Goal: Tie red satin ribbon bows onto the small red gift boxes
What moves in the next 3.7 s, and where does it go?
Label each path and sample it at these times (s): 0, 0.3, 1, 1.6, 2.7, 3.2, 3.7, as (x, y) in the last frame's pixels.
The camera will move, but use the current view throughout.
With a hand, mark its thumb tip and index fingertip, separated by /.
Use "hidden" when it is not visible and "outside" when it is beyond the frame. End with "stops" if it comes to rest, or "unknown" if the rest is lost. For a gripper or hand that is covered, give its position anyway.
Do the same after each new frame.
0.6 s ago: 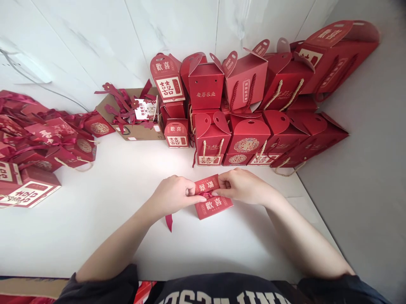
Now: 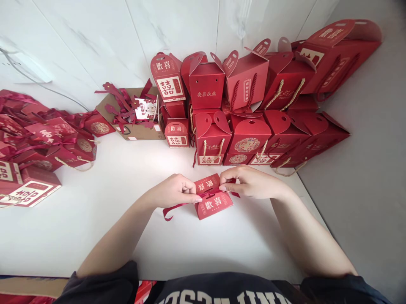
small red gift box with satin ribbon: (213, 197) (208, 193) (206, 201) (203, 192) (206, 212) (255, 265) (249, 256)
left hand: (203, 200)/(189, 204) (197, 196)/(184, 206) (200, 199)/(186, 206) (192, 190)/(179, 197) (190, 206)/(186, 204) (95, 260)/(88, 256) unknown
right hand: (222, 187)/(231, 193) (223, 178)/(226, 186) (223, 186)/(235, 196) (239, 191)/(253, 196) (214, 229)/(190, 194) (270, 277)/(242, 223) (264, 265)/(238, 223)

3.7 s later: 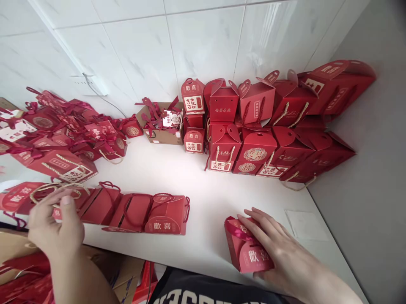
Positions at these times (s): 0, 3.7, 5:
small red gift box with satin ribbon: (249, 246) (252, 233) (252, 233)
red gable box with red cord handles: (101, 205) (147, 181) (152, 126)
red gable box with gold rope handles: (22, 198) (197, 175) (196, 180)
right hand: (264, 263)/(242, 219) (207, 184)/(199, 164) (191, 197)/(198, 167)

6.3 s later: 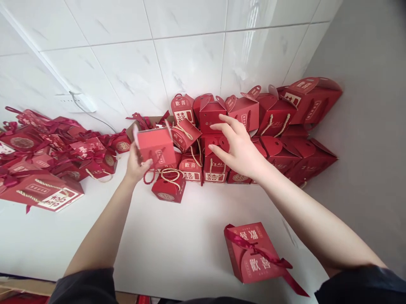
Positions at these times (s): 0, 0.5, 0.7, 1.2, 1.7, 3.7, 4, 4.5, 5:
small red gift box with satin ribbon: (252, 253) (252, 253) (252, 253) (252, 253) (252, 253) (252, 253) (259, 248) (262, 244) (207, 193)
red gable box with red cord handles: (156, 148) (217, 159) (339, 110) (327, 128) (337, 129) stops
red gable box with gold rope handles: (186, 135) (186, 135) (186, 135) (184, 133) (167, 115) (297, 129) stops
red box with gold emblem and rope handles: (169, 186) (169, 186) (169, 186) (169, 186) (169, 186) (254, 127) stops
left hand: (153, 158)/(143, 140) (190, 181)/(194, 149) (200, 153)/(183, 115) (191, 151)/(165, 123) (170, 129)/(150, 109) (253, 143)/(262, 103) (247, 273)/(272, 229) (256, 265)/(265, 212) (202, 204)/(213, 172)
right hand: (213, 147)/(210, 129) (234, 203)/(256, 128) (313, 140)/outside (302, 138)/(366, 124) (288, 146)/(318, 117) unknown

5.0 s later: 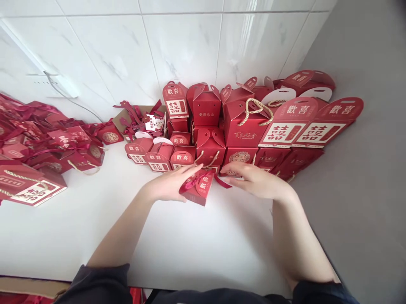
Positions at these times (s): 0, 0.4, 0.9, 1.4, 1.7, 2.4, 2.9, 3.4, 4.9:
small red gift box with satin ribbon: (198, 187) (193, 186) (197, 189) (203, 194) (201, 189) (199, 188) (206, 196) (201, 193) (204, 194)
left hand: (192, 197)/(204, 165) (180, 186)/(196, 164) (186, 196)/(195, 169) (193, 202)/(176, 201) (194, 194)/(181, 197) (193, 187)/(178, 190) (203, 194)/(191, 200) (196, 190)/(185, 197) (189, 197)/(184, 202)
right hand: (227, 175)/(221, 171) (210, 177)/(203, 175) (214, 190)/(217, 190) (222, 189)/(227, 187) (212, 187)/(220, 189) (209, 188)/(222, 191) (211, 187)/(221, 193) (213, 189)/(227, 192) (211, 190)/(225, 197)

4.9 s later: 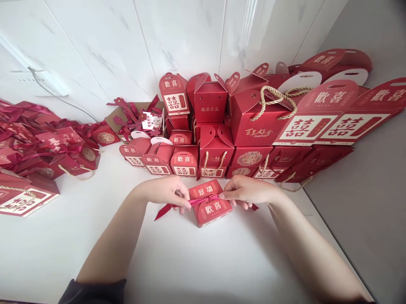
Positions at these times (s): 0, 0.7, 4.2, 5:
small red gift box with satin ribbon: (210, 203) (211, 206) (202, 208) (206, 206)
large red double-happiness gift box: (24, 193) (24, 193) (30, 167) (35, 161)
left hand: (193, 207)/(187, 213) (213, 194)/(213, 199) (84, 178)/(50, 188) (187, 193)/(189, 192)
right hand: (218, 197)/(235, 205) (216, 197)/(233, 205) (243, 191)/(241, 189) (216, 202)/(221, 203)

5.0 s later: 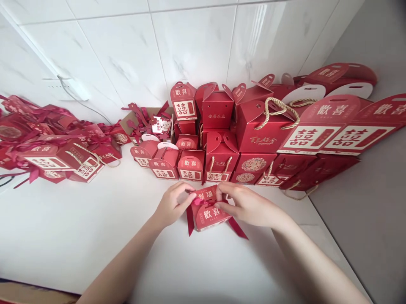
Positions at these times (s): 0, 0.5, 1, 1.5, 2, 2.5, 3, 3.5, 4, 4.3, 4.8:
small red gift box with satin ribbon: (211, 208) (212, 214) (212, 212) (213, 217) (212, 209) (215, 206) (211, 209) stops
left hand: (193, 194)/(194, 193) (205, 213)/(196, 210) (197, 208)/(179, 216) (202, 235)/(200, 235) (216, 202)/(214, 203) (213, 204)/(214, 197) (215, 204)/(207, 202) (215, 201)/(205, 196) (214, 196)/(207, 196) (212, 192)/(204, 195) (213, 205)/(205, 197)
right hand: (221, 204)/(225, 205) (223, 212)/(217, 205) (224, 203)/(224, 200) (225, 207)/(223, 205) (229, 205)/(236, 209) (229, 200)/(228, 205) (216, 206)/(206, 203) (216, 194)/(214, 196) (213, 200)/(212, 196) (216, 198)/(215, 201) (218, 200)/(211, 200)

